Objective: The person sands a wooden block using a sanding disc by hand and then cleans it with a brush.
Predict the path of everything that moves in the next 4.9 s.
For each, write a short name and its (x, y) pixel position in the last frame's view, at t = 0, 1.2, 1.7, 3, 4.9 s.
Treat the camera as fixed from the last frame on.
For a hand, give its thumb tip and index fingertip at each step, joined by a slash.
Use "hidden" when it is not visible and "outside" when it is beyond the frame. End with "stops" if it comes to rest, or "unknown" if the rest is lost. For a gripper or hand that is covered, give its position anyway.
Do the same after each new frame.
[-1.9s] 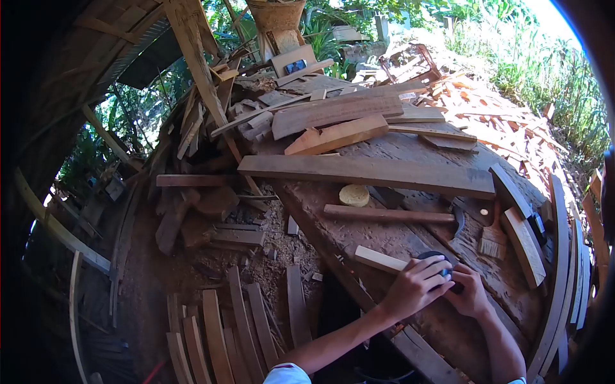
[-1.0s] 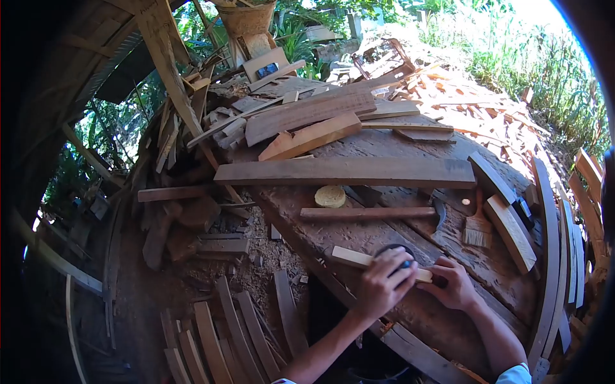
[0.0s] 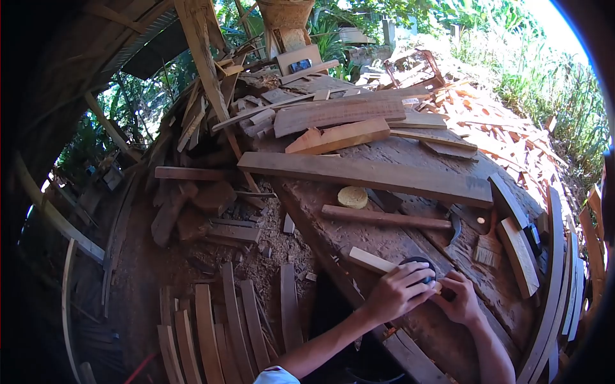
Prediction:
black round sanding disc: (417, 274) (377, 248) (395, 256) (376, 249) (413, 269)
left hand: (429, 285)/(425, 281) (403, 253)/(397, 254) (415, 266)/(411, 263) (401, 253)/(393, 256) (454, 311)/(453, 296)

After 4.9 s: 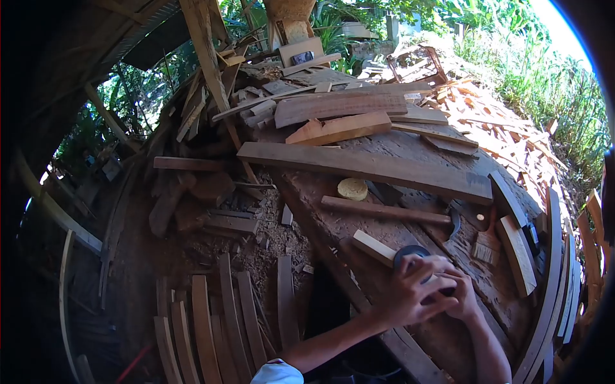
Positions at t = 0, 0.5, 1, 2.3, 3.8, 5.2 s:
black round sanding disc: (412, 263) (414, 265) (411, 265) (416, 272) (392, 248) (417, 270)
left hand: (453, 306)/(452, 290) outside (429, 281)/(430, 258) (429, 277)/(424, 267) (412, 259)/(407, 250) (434, 278)/(429, 270)

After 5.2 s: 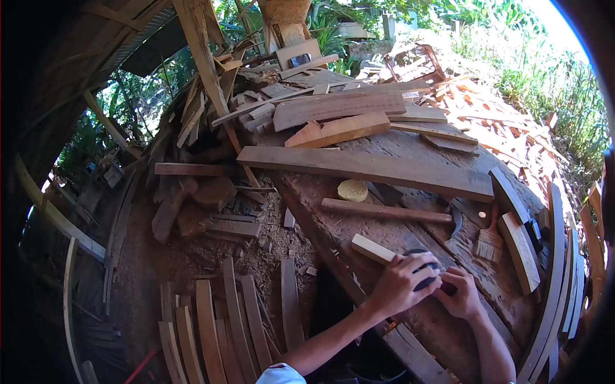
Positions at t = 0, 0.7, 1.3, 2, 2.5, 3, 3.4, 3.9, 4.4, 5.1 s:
black round sanding disc: (419, 270) (370, 239) (412, 262) (406, 259) (398, 257) (409, 268) (425, 272) (426, 271) (420, 271) (389, 250)
left hand: (436, 278)/(431, 269) (398, 246)/(392, 243) (427, 267)/(421, 263) (424, 267)/(419, 260) (418, 265)/(412, 259) (426, 278)/(422, 271) (437, 278)/(430, 272) (443, 283)/(438, 274) (433, 279)/(428, 271) (412, 255)/(405, 253)

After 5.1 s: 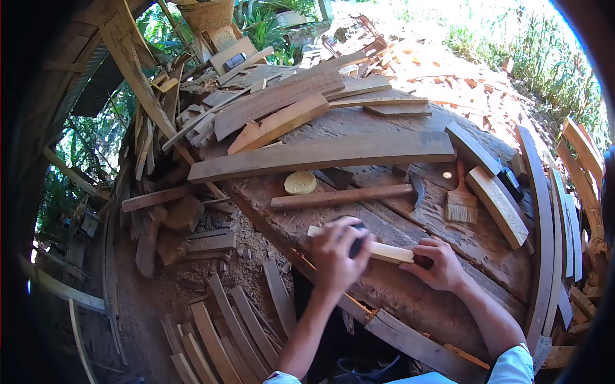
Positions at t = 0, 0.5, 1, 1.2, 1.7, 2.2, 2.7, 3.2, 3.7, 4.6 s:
black round sanding disc: (347, 237) (346, 235) (330, 231) (358, 239) (397, 248) (396, 239) (372, 249) (413, 209) (388, 227) (372, 249)
small pale wooden block: (362, 247) (363, 246) (363, 246) (363, 245) (359, 244) (386, 245) (388, 234) stops
left hand: (373, 238)/(364, 238) (375, 235)/(366, 236) (359, 229)/(350, 229) (379, 236)/(371, 235) (342, 249)/(325, 212) (364, 266)/(348, 258) (364, 256)/(349, 249) stops
right hand: (405, 270)/(403, 257) (404, 269)/(405, 256) (404, 268)/(408, 258) (405, 267)/(410, 257) (404, 275)/(413, 218) (381, 257)/(381, 232) (374, 257)/(364, 240) (395, 230)/(389, 212) (382, 240)/(376, 220) (372, 269)/(363, 241)

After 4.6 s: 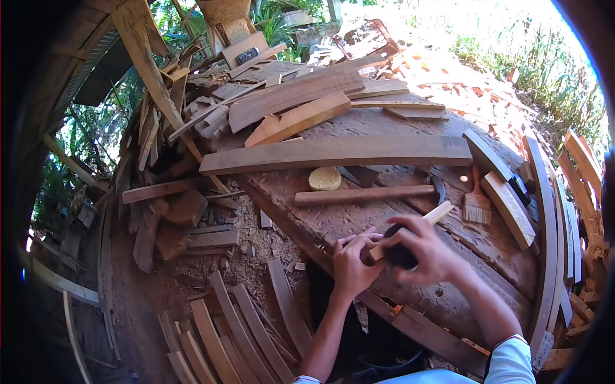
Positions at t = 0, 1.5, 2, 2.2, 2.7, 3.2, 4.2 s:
black round sanding disc: (402, 246) (435, 214) (406, 235) (434, 212) (434, 210) (398, 237) (414, 225)
right hand: (401, 265)/(394, 238) (419, 231)/(423, 203) (400, 245)/(399, 220) (416, 227)/(417, 205) (419, 224)/(419, 200) (401, 250)/(388, 230) (409, 237)/(405, 211)

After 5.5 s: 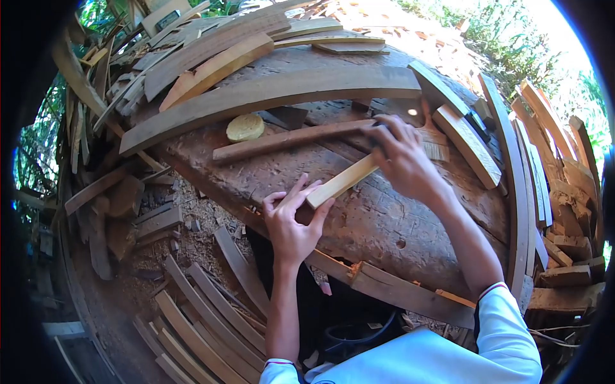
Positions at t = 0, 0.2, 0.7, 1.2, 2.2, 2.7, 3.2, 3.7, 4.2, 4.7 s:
black round sanding disc: (389, 140) (344, 178) (347, 181) (383, 146) (358, 171) (352, 182) (377, 161) (381, 152) (394, 143) (361, 166)
right hand: (372, 160)/(362, 136) (345, 196)/(333, 175) (351, 203)/(335, 179) (370, 171)/(363, 146) (361, 188)/(352, 170) (356, 205)/(341, 170) (371, 184)/(365, 153) (371, 178)/(365, 148) (375, 162)/(371, 135) (357, 187)/(347, 159)

